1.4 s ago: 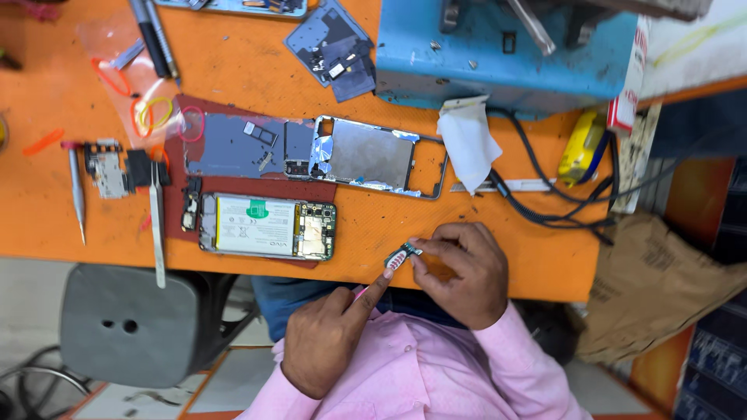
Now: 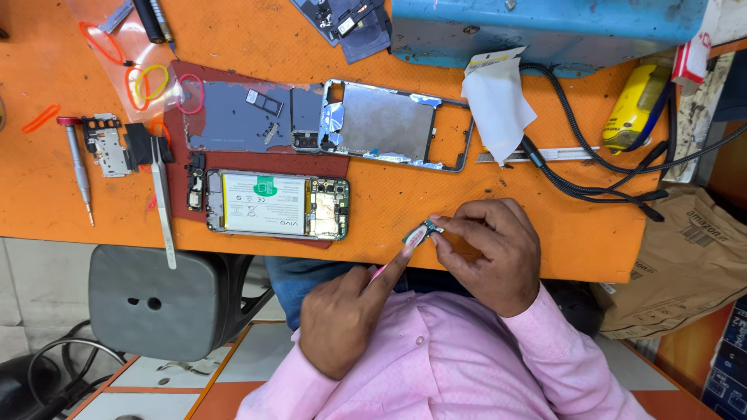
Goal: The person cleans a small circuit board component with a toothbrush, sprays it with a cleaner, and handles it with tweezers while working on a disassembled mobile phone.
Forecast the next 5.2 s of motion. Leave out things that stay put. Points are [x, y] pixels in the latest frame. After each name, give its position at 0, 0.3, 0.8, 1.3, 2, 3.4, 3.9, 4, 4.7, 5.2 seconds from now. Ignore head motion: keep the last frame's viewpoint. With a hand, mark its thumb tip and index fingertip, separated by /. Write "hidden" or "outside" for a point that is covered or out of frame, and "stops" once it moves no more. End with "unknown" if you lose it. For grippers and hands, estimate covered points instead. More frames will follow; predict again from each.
pink and white toothbrush: [378, 274] [382, 268] [370, 286] [380, 271] [378, 274] [396, 281] [396, 278] [387, 269] [370, 275] [365, 281]
left hand: [376, 291]/[403, 251] [378, 287]/[405, 248] [371, 298]/[398, 258] [377, 292]/[402, 250] [382, 290]/[401, 252] [397, 292]/[408, 245] [395, 287]/[406, 242] [392, 288]/[399, 238] [368, 297]/[395, 247] [364, 300]/[398, 252]
right hand: [439, 237]/[439, 217] [438, 236]/[438, 216] [437, 238]/[437, 217] [437, 238]/[437, 217] [438, 239]/[440, 215] [428, 249]/[438, 230] [429, 250]/[440, 230] [431, 251]/[442, 230] [441, 246]/[437, 228] [440, 246]/[441, 231]

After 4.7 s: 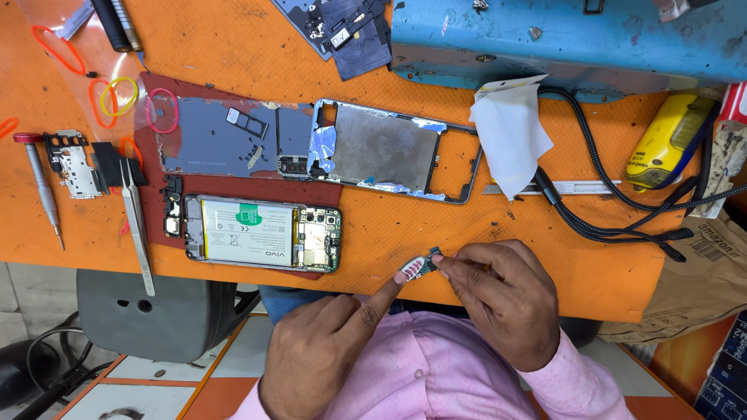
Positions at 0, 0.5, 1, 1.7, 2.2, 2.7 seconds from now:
pink and white toothbrush: [368, 303] [363, 307] [386, 292] [383, 291] [383, 259] [442, 223]
left hand: [365, 323]/[396, 276] [361, 326]/[399, 278] [377, 316]/[414, 268] [374, 317]/[411, 267] [385, 277]/[401, 235] [432, 265]/[440, 226]

